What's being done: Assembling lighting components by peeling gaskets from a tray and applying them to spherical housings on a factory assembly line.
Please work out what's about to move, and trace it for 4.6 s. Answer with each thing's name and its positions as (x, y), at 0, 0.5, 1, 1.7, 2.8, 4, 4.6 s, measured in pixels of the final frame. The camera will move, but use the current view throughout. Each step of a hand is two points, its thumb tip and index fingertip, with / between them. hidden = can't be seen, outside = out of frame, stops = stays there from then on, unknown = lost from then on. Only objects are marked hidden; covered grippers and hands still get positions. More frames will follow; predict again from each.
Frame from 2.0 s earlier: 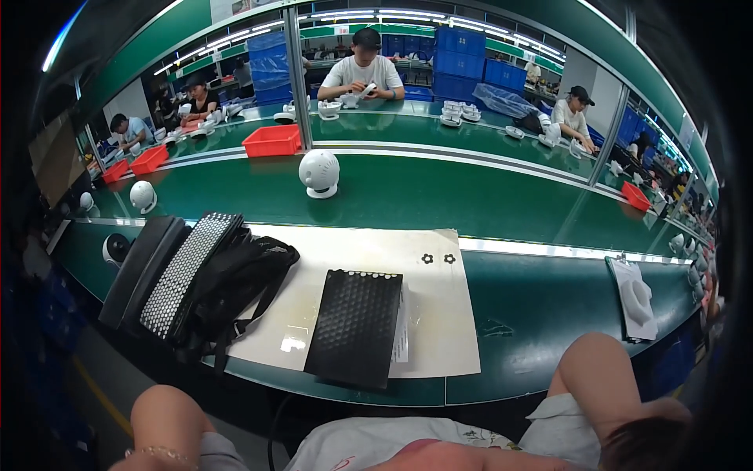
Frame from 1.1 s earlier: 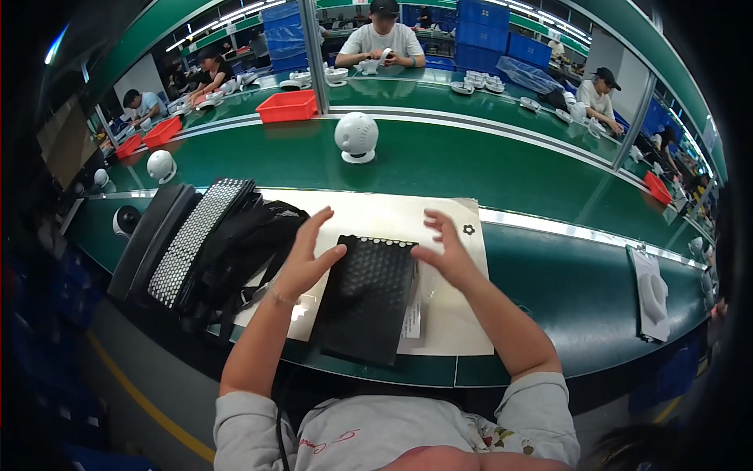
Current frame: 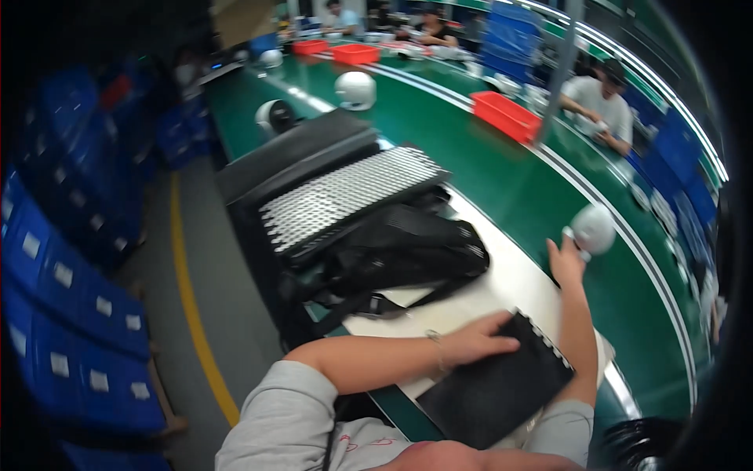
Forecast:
black sheet of adhesive gaskets: (500, 383) (497, 380) (497, 387) (448, 470) (463, 457) (467, 459) (468, 450)
white spherical housing: (591, 231) (594, 234) (612, 274) (526, 429) (531, 395) stops
left hand: (518, 345)/(526, 328) (517, 341)/(524, 327) (514, 345)/(522, 327) (416, 450)/(427, 442) (449, 440)/(458, 423) (457, 443)/(464, 434) (469, 431)/(479, 422)
right hand: (553, 246)/(569, 235) (562, 256)/(577, 247) (615, 274)/(624, 269) (557, 396)/(553, 382) (503, 456)/(529, 433) (541, 441)/(587, 432) (560, 416)/(579, 397)

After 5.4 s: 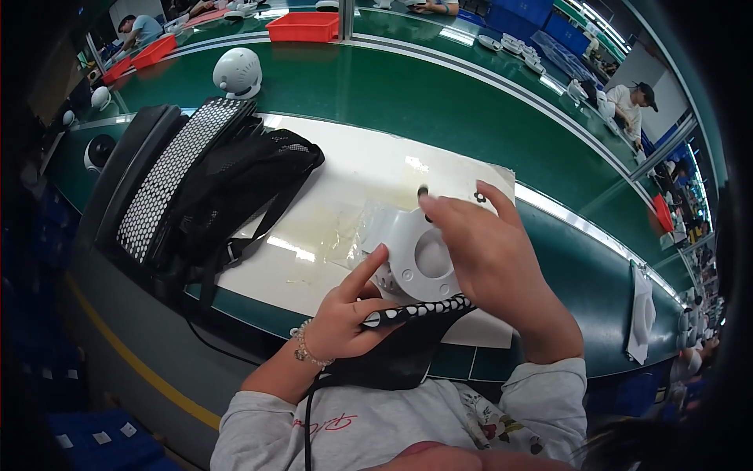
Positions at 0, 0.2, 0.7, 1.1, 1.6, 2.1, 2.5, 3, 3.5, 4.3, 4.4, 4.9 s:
black sheet of adhesive gaskets: (398, 345) (390, 348) (392, 349) (393, 349) (392, 349) (402, 348) (403, 346) (402, 346) (401, 342) (378, 326) (363, 326) (352, 326)
white spherical housing: (414, 252) (415, 250) (414, 250) (409, 251) (413, 252) (421, 250) (425, 252) (427, 252) (450, 228) (578, 163) stops
white spherical housing: (238, 72) (238, 72) (238, 72) (238, 72) (238, 72) (238, 72) (238, 72) (238, 72) (238, 72) (238, 72) (238, 72) (383, 79)
small black round gasket: (434, 218) (428, 216) (428, 216) (428, 216) (428, 216) (428, 216) (428, 216) (428, 216) (469, 176) hidden hidden hidden
small black round gasket: hidden hidden hidden hidden (409, 273) (402, 273) (402, 273) (402, 273) (480, 229) hidden hidden hidden
left hand: (396, 321)/(401, 306) (396, 320)/(402, 304) (397, 318)/(404, 299) (397, 317)/(403, 299) (397, 315)/(401, 298) (392, 318)/(398, 306) (392, 311)/(391, 299) (388, 317)/(393, 305) (385, 321)/(394, 307) (351, 316)/(347, 294) (334, 316)/(330, 297) (325, 314)/(322, 302)
right hand: (449, 240)/(433, 194) (442, 265)/(431, 239) (422, 290)/(423, 282) (424, 276)/(424, 271) (421, 306)/(427, 274) (438, 310)/(444, 301) (447, 297)/(455, 284) (437, 291)/(463, 228) (500, 227)/(484, 201) (472, 144)/(465, 137) (405, 133)/(400, 129) (382, 108)/(391, 97)

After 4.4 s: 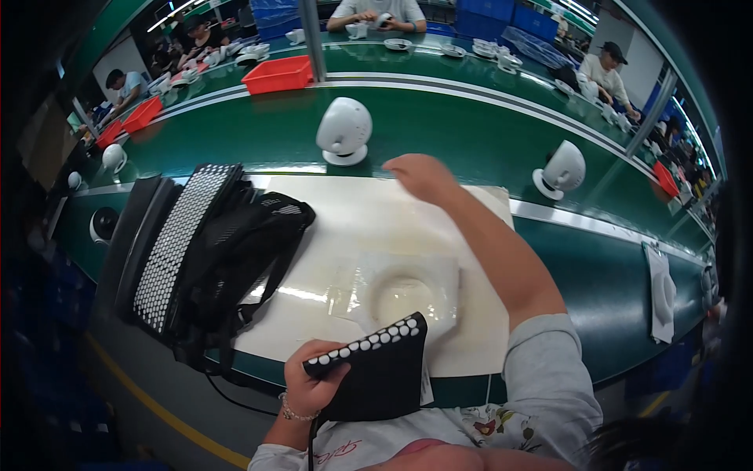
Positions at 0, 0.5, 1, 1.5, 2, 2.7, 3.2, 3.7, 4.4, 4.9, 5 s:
black sheet of adhesive gaskets: (376, 373) (366, 374) (391, 386) (400, 396) (395, 403) (404, 395) (410, 402) (415, 401) (425, 385) stops
white spherical housing: (344, 130) (362, 133) (409, 304) (417, 300) (417, 300) (417, 300) (417, 300) (417, 300) (419, 302) (415, 309) (416, 302)
small black round gasket: hidden hidden hidden hidden hidden hidden (397, 345) (414, 290) (434, 219) (432, 258) (440, 252)
small black round gasket: hidden hidden hidden hidden hidden (438, 377) (423, 340) (438, 327) (454, 193) (445, 269) (463, 250)
left hand: (349, 366)/(342, 350) (340, 365)/(335, 355) (366, 380)/(353, 378) (383, 375)/(369, 376) (393, 372)/(385, 370) (400, 372)/(393, 368) (403, 373)/(391, 374) (407, 372)/(398, 369) (410, 368)/(401, 360) (412, 372)/(410, 363) (412, 372)/(410, 363)
right hand: (396, 172)/(391, 168) (368, 151)/(375, 137) (441, 254)/(441, 254) (424, 376)/(426, 367) (409, 401)/(402, 399) (430, 410)/(441, 385) (412, 374)/(423, 353) (423, 377)/(430, 343) (451, 266)/(455, 193) (464, 304)/(449, 266) (464, 304)/(461, 256)

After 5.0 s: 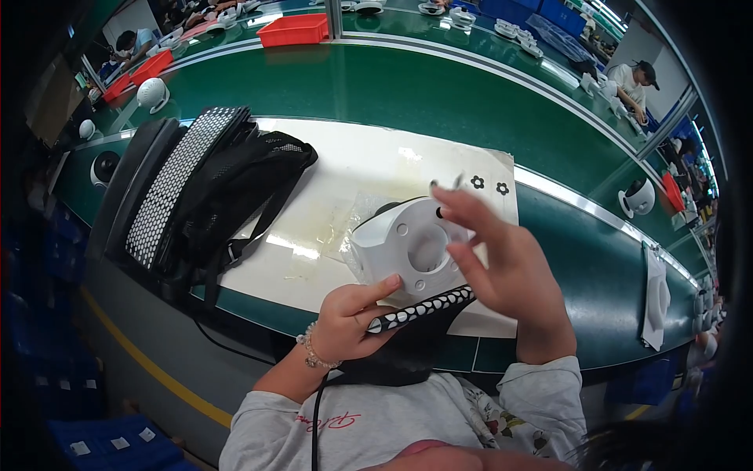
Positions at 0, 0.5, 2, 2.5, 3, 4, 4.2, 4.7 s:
white spherical housing: (406, 246) (402, 248) (411, 242) (410, 243) (403, 246) (555, 146) (558, 147) (576, 156)
small black round gasket: (434, 185) (409, 238) (403, 229) (403, 229) (403, 229) hidden hidden hidden
small black round gasket: (458, 181) (417, 186) (422, 283) (422, 283) (422, 283) hidden hidden hidden
left hand: (396, 322)/(395, 310) (398, 323)/(395, 312) (400, 316)/(399, 274) (399, 318)/(397, 278) (396, 314)/(396, 280) (389, 316)/(392, 294) (387, 313)/(391, 291) (384, 306)/(385, 289)
right hand: (456, 246)/(455, 186) (420, 240)/(422, 190) (425, 318)/(423, 311) (445, 301)/(446, 298) (461, 275)/(462, 263) (545, 171)/(544, 167) (541, 176)/(541, 168) (512, 192)/(511, 182)

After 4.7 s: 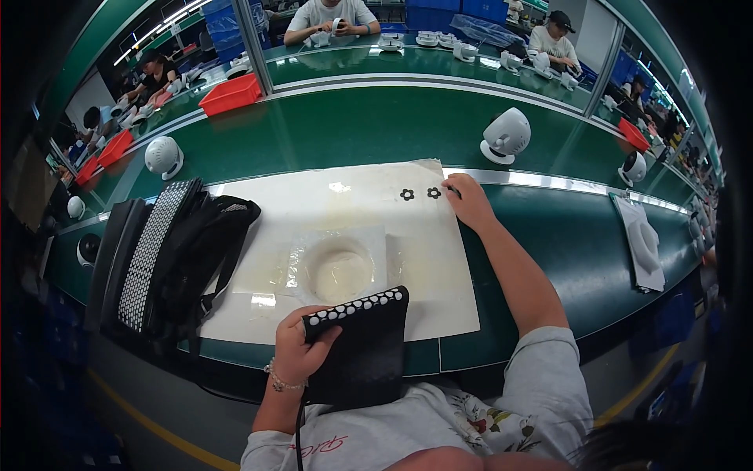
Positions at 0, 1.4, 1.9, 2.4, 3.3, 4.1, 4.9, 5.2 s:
left hand: (335, 328)/(332, 313) (320, 327)/(314, 318) stops

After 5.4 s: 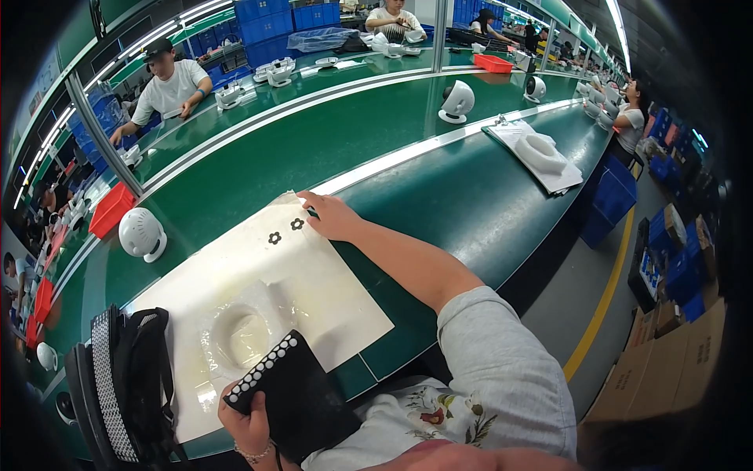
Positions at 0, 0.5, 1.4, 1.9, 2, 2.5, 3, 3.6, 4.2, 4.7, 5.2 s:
black sheet of adhesive gaskets: (294, 397) (294, 397) (296, 396) (272, 406) (271, 412) (269, 408) (277, 411) (274, 409) (275, 409) (292, 400) (301, 393)
white spherical housing: (142, 234) (142, 234) (142, 234) (142, 234) (142, 234) (179, 233) (204, 347) (215, 339) (215, 339) (215, 339) (223, 343)
left hand: (260, 394)/(250, 387) (260, 393)/(250, 386) (268, 391)/(254, 380) (255, 415)/(243, 404) (256, 421)/(242, 409) (248, 415)/(234, 408) (255, 418)/(243, 410) (260, 411)/(244, 402) (271, 405)/(263, 398) (275, 397)/(260, 391) (287, 395)/(272, 390)
right hand: (312, 218)/(301, 194) (311, 218)/(301, 195) (304, 218)/(296, 200) (189, 256)/(194, 241) (185, 251)/(189, 232) (207, 205)/(210, 200) (228, 305)/(218, 281) (287, 369)/(263, 345) (280, 374)/(257, 373) (246, 330)/(204, 290) (230, 298)/(186, 254)

